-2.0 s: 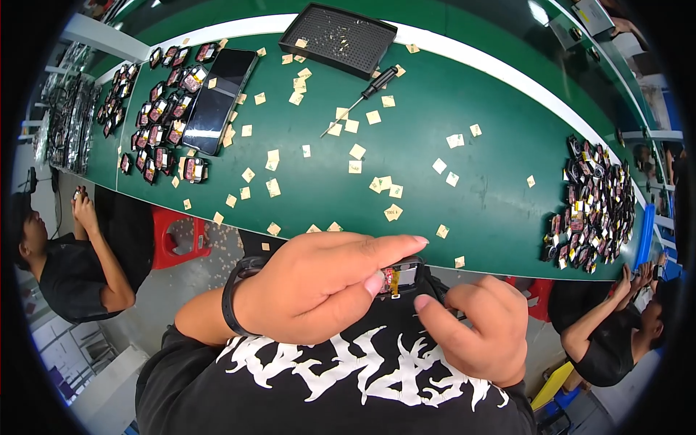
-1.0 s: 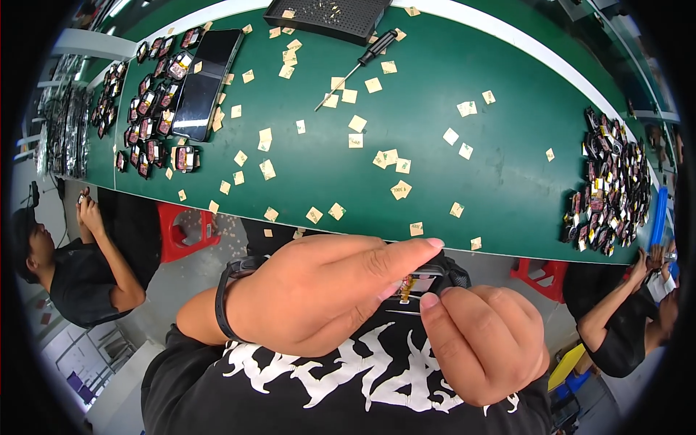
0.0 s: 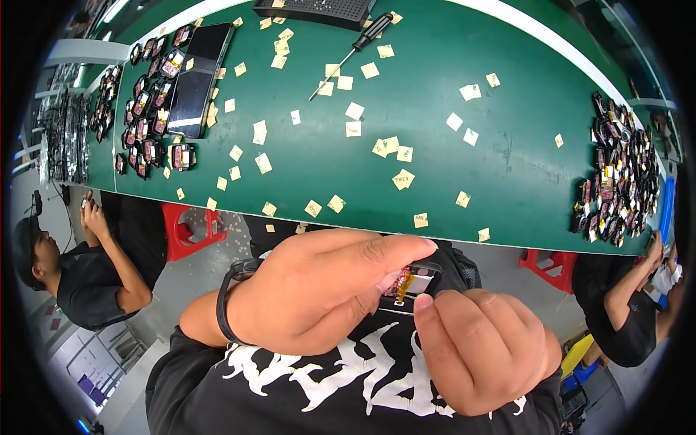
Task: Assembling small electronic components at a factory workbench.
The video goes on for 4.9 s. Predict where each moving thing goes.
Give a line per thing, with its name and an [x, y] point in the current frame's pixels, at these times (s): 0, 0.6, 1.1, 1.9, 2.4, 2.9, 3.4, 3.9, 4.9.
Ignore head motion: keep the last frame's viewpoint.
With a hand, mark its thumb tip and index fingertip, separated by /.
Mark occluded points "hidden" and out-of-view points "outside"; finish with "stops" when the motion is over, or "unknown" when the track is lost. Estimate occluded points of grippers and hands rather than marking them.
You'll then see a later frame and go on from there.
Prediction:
metal tweezers: [405, 307] [407, 305] [403, 306] [432, 295] [409, 291] [406, 285] [466, 275] hidden hidden
black watch case with red circuit board: [411, 283] [410, 278] [407, 282] [393, 253] [402, 257] [406, 261] [393, 242] [372, 219] [123, 142]
left hand: [385, 267]/[431, 242] [381, 262]/[423, 240] [376, 264]/[420, 246] [374, 259]/[396, 230] [361, 263]/[410, 223] [362, 269]/[421, 223] [375, 254]/[399, 212] [360, 234]/[387, 198] [121, 149]/[121, 150]
right hand: [434, 319]/[433, 300] [437, 304]/[435, 298] [431, 316]/[428, 302] [452, 315]/[456, 285] [442, 308]/[437, 283] [440, 304]/[436, 278] [478, 287]/[479, 274] [578, 224]/[588, 218] [572, 207]/[582, 199]

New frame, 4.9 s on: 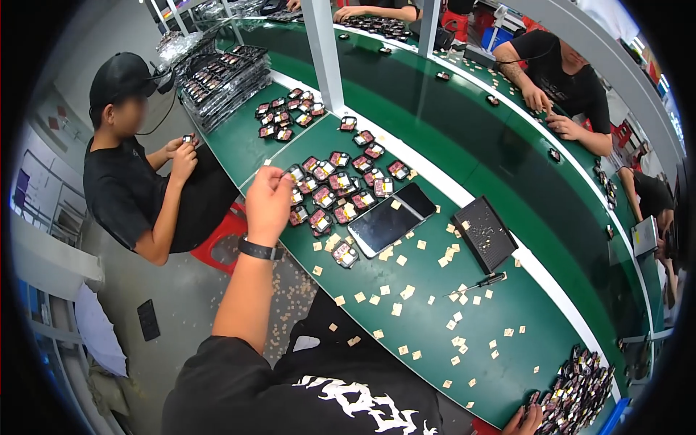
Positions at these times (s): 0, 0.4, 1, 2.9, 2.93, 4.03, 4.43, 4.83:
black watch case with red circuit board: hidden hidden [518, 400] [484, 369] [484, 369] [468, 363] stops
black watch case with red circuit board: hidden hidden [528, 389] [504, 382] stops
left hand: [290, 177]/[287, 176] [281, 165]/[281, 164] [440, 293]/[453, 280] [488, 359]/[498, 344] [488, 364]/[498, 351] [461, 368]/[473, 359] [463, 364]/[472, 357] [462, 361]/[471, 353]
right hand: [524, 408]/[533, 405] [518, 405]/[532, 399] [508, 401]/[526, 398] [478, 380]/[485, 371] [477, 377]/[483, 368] [461, 379]/[465, 383] [461, 378]/[465, 386] [464, 386]/[473, 386]

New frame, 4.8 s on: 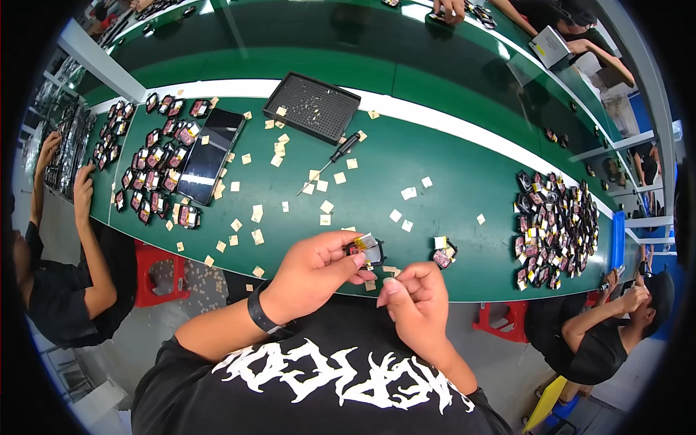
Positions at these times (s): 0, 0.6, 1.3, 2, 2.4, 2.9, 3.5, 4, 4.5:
metal tweezers: hidden hidden hidden hidden hidden hidden hidden [370, 334] [352, 335]
black watch case with red circuit board: [367, 250] [369, 258] [367, 262] [368, 259] [368, 263] [369, 276] [350, 290] [348, 310] [350, 318]
small yellow backing paper square: [390, 270] hidden hidden hidden hidden hidden [421, 297] [321, 243] [321, 243]
left hand: [361, 257]/[372, 242] [362, 264]/[371, 250] [365, 271]/[368, 261] [368, 265]/[369, 260] [365, 274]/[371, 265] [363, 287]/[371, 273] [340, 301]/[364, 276] [327, 327]/[359, 292] [322, 332]/[356, 297]
right hand: [386, 284]/[400, 277] [388, 270]/[393, 264] [386, 280]/[389, 266] [381, 269]/[382, 262] [382, 265]/[382, 263] [376, 280]/[376, 276] [408, 304]/[413, 303] [379, 340]/[379, 326] [381, 348]/[371, 328]

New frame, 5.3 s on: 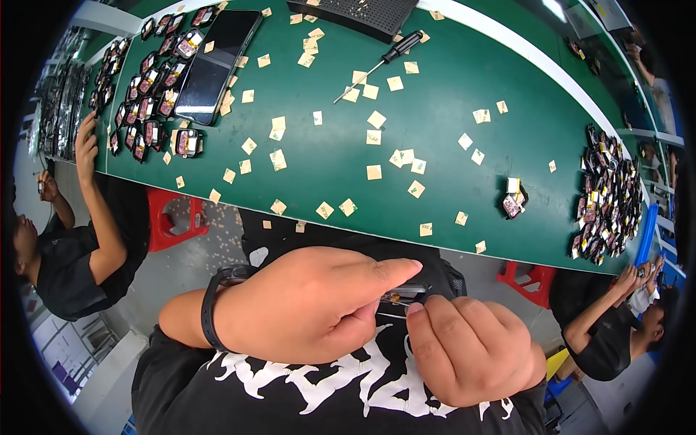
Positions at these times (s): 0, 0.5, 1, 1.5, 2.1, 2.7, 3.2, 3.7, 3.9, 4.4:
metal tweezers: [398, 311] [397, 307] [532, 231] hidden hidden [466, 248] hidden hidden hidden hidden
black watch case with red circuit board: [402, 295] [398, 289] [260, 148] [141, 115] hidden hidden hidden hidden hidden hidden
black watch case with red circuit board: [513, 201] [513, 201] [513, 201] [516, 200] [477, 207] [434, 196] [442, 204] [419, 229] [415, 235] [426, 217]
small yellow backing paper square: hidden hidden hidden hidden hidden hidden hidden [431, 222] [420, 222] [459, 203]
left hand: [363, 304]/[423, 263] [361, 301]/[412, 263] [256, 158]/[257, 141] [148, 115]/[144, 118] [378, 150]/[398, 119] [432, 211]/[445, 174] [435, 218]/[446, 195] [421, 235]/[428, 212] [412, 244]/[421, 222] [422, 220]/[434, 224]
right hand: [431, 323]/[425, 307] [433, 323]/[425, 304] [509, 238]/[537, 203] [501, 217]/[529, 187] [448, 232]/[486, 176] [450, 220]/[458, 222] [449, 230]/[464, 232] [418, 245]/[426, 204] [414, 246]/[418, 217] [441, 230]/[452, 220]

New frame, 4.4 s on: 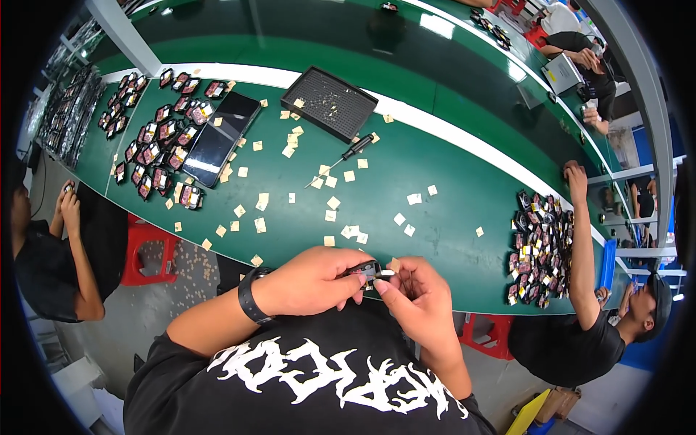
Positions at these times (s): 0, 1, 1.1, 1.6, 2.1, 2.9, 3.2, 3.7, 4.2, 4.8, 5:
black watch case with red circuit board: [365, 273] [373, 274] [373, 275] [373, 281] [357, 273] [355, 293] [353, 298] [269, 205] [137, 142] hidden hidden
black watch case with red circuit board: hidden hidden hidden hidden hidden hidden hidden hidden hidden [506, 239] [468, 243]
small yellow backing paper square: [394, 264] [398, 277] [395, 277] [410, 266] [403, 266] hidden hidden hidden hidden hidden hidden
left hand: [364, 276]/[375, 280] [364, 282]/[378, 271] [364, 283]/[379, 273] [365, 294]/[375, 289] [357, 278]/[367, 278] [339, 302]/[378, 271] [333, 311]/[372, 274] [263, 213]/[262, 196] [134, 145]/[133, 145] [163, 144]/[162, 138] [316, 216]/[335, 217]
right hand: [380, 285]/[388, 277] [381, 285]/[382, 280] [380, 286]/[381, 281] [375, 281]/[382, 272] [382, 282]/[384, 269] [372, 311]/[365, 285] [370, 321]/[370, 301] [461, 272]/[465, 269] [518, 253]/[523, 220] [506, 248]/[509, 235] [462, 267]/[466, 253]

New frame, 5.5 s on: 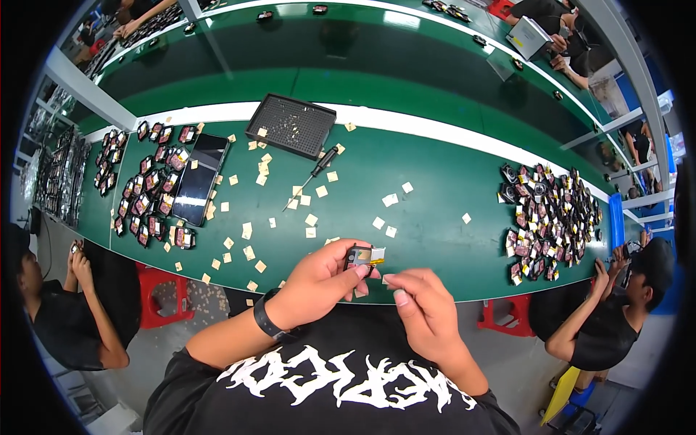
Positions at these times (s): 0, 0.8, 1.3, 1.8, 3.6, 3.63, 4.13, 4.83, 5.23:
black watch case with red circuit board: [361, 259] [375, 277] [367, 276] [365, 284] [333, 283] [332, 283] [237, 236] [131, 188] hidden
black watch case with red circuit board: hidden hidden hidden hidden hidden hidden hidden [506, 191] [438, 227]
left hand: [362, 269]/[372, 250] [362, 288]/[374, 263] [357, 286]/[371, 267] [353, 295]/[373, 277] [332, 292]/[346, 270] [330, 291]/[344, 269] [242, 246]/[242, 225] [131, 192]/[131, 192] [125, 183]/[117, 180]
right hand: [395, 297]/[390, 279] [381, 297]/[390, 297] [378, 293]/[390, 296] [382, 292]/[384, 283] [393, 290]/[385, 289] [400, 288]/[392, 287] [506, 208]/[506, 188] [516, 204]/[517, 180] [451, 234]/[458, 214]

